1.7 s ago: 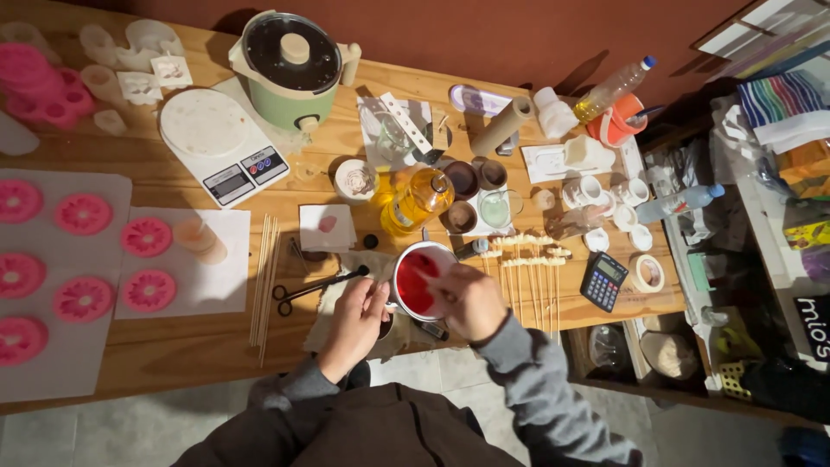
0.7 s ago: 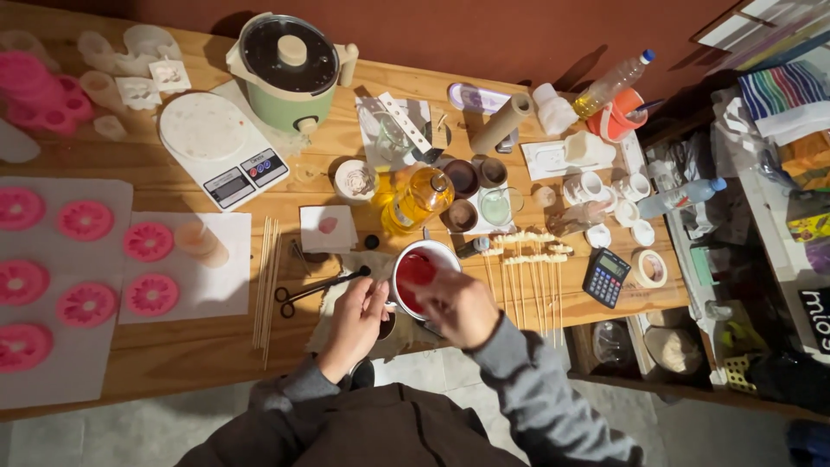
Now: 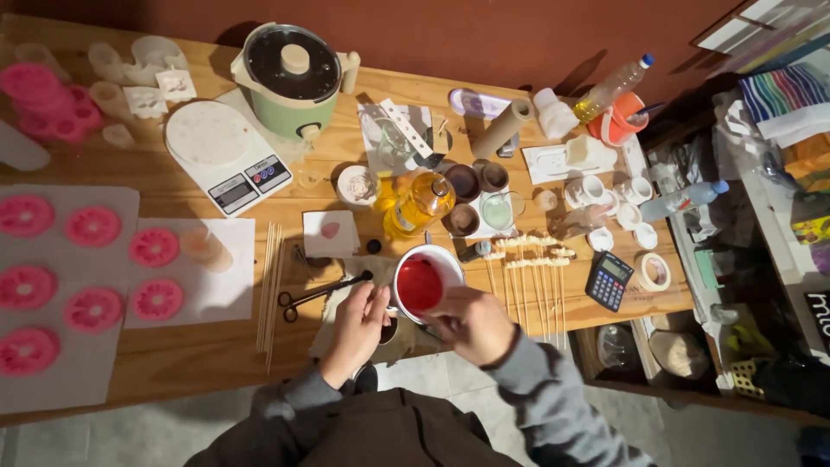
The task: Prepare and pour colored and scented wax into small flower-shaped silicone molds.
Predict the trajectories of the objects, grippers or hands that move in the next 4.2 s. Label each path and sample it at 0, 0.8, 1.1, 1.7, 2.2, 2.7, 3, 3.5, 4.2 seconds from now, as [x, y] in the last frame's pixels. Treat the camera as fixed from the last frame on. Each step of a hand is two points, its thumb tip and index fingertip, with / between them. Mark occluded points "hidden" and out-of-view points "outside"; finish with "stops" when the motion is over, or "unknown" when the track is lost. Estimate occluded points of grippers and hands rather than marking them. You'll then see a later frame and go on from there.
thin stirring stick: [425, 311] [428, 275] [433, 277] [427, 281] [432, 292] [450, 307] [434, 294] [457, 296] [466, 303]
right hand: [432, 313]/[430, 313] [435, 294]/[439, 296] [441, 295]/[440, 296] [434, 295]/[437, 298] [451, 310]/[451, 309] [470, 327]/[465, 318] [462, 321]/[455, 311] [481, 311]/[480, 307] [495, 320]/[490, 325]

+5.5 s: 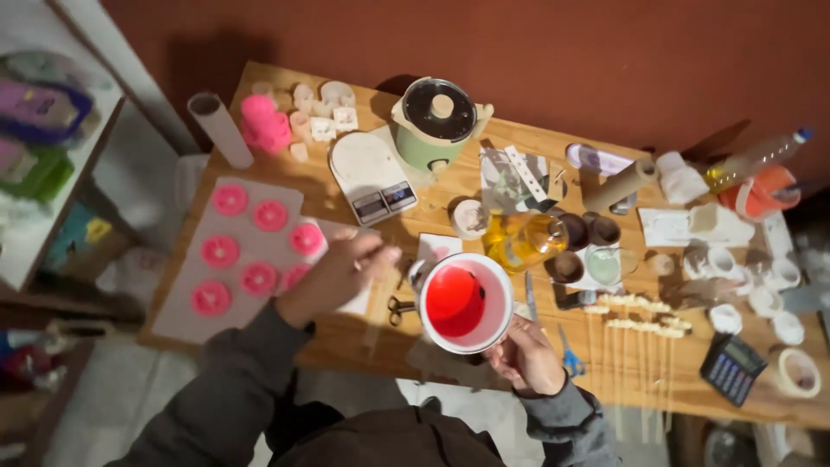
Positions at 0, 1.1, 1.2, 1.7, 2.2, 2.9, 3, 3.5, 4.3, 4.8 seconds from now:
white enamel pot with handles: [464, 302] [388, 266] [382, 261] [369, 248] [365, 245] [358, 239] [357, 239] [354, 237] [352, 235] [368, 238]
left hand: [390, 257]/[386, 265] [319, 258]/[317, 254] [315, 257]/[312, 252] [303, 256]/[302, 258] [309, 263]/[307, 265] [308, 262]/[307, 263] [308, 262]/[307, 263] [309, 263]/[307, 263] [310, 262]/[307, 263] [308, 260]/[303, 254]
right hand: [512, 321]/[497, 329] [409, 294]/[397, 307] [404, 290]/[391, 302] [394, 281]/[376, 286] [390, 276]/[374, 279] [382, 268]/[367, 269] [381, 268]/[366, 269] [379, 265]/[363, 266] [377, 263]/[363, 263] [394, 269]/[375, 270]

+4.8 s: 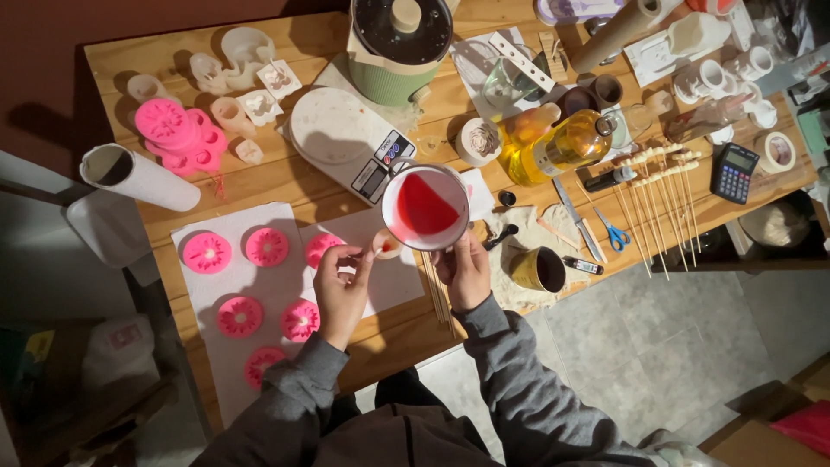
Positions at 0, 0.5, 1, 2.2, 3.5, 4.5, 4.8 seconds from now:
white enamel pot with handles: [425, 208] [437, 206] [452, 207] [421, 211] [411, 212] [412, 211] [419, 211]
beige cylindrical silicone mold with wick: [385, 245] [385, 245] [388, 271] [380, 244] stops
left hand: [370, 254]/[361, 251] [409, 275]/[382, 213] [405, 288]/[393, 263] [393, 269]/[366, 229] [392, 266]/[366, 230] [392, 264]/[369, 228] [392, 267]/[373, 235]
right hand: [469, 232]/[448, 240] [477, 231]/[462, 250] [490, 235]/[477, 253] [466, 236]/[446, 243] [451, 234]/[432, 240] [454, 234]/[435, 241] [463, 234]/[443, 243]

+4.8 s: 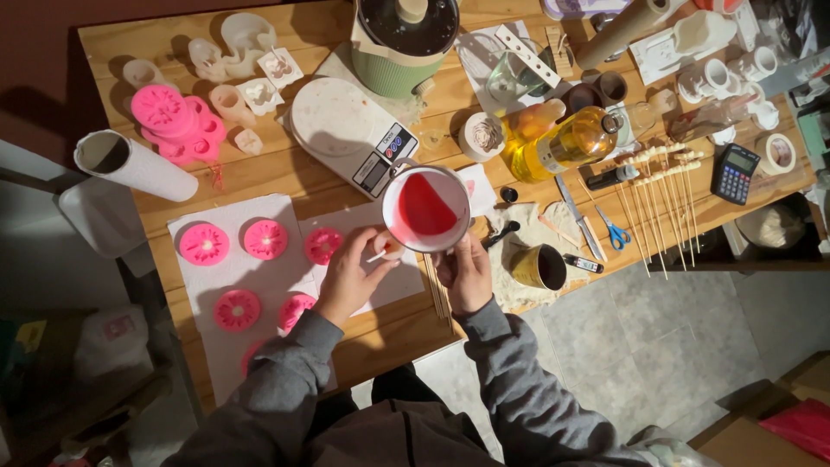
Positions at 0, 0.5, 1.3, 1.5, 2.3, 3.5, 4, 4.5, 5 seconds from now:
white enamel pot with handles: [425, 209] [445, 225] [455, 222] [455, 221] [459, 222] [424, 220] stops
beige cylindrical silicone mold with wick: [386, 245] [389, 263] [369, 229] [373, 233] [390, 253] stops
left hand: [396, 265]/[378, 231] [396, 274]/[387, 246] [364, 233]/[345, 213] [373, 240]/[352, 220] [397, 272]/[387, 239] [380, 267]/[374, 267] [387, 269]/[378, 270] stops
right hand: [469, 233]/[449, 242] [484, 250]/[472, 269] [494, 250]/[481, 267] [494, 250]/[481, 267] [495, 251]/[480, 267] [468, 247]/[451, 257] stops

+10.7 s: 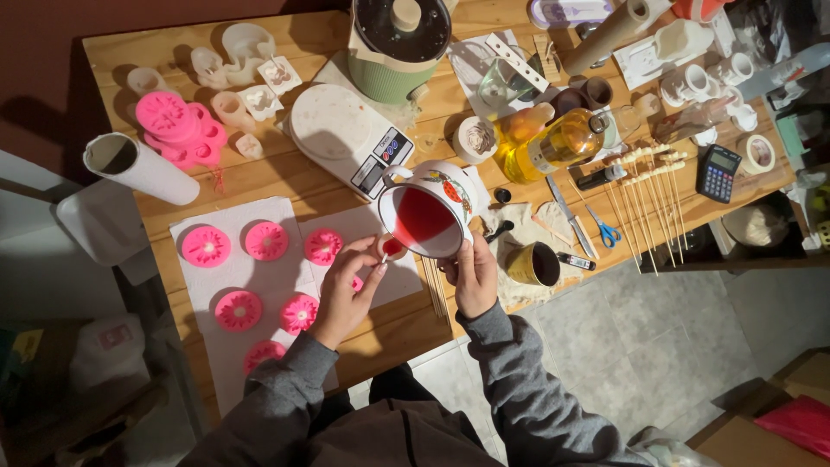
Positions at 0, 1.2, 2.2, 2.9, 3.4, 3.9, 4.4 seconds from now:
white enamel pot with handles: [425, 214] [426, 213] [432, 212] [440, 210] [489, 194] [492, 194] [500, 195]
small white square silicone mold: [261, 102] [261, 102] [261, 102] [261, 102] [261, 102] [282, 99] [301, 96]
left hand: [385, 268]/[375, 270] [387, 267]/[378, 269] [387, 268]/[377, 269] [389, 268]/[379, 268] [320, 168]/[314, 163] [285, 94]/[280, 82] [297, 117]/[287, 113]
right hand: [468, 238]/[451, 244] [470, 239]/[452, 245] [473, 234]/[456, 245] [478, 235]/[465, 250] [517, 225]/[509, 241] [519, 223]/[510, 235] [526, 228]/[517, 240]

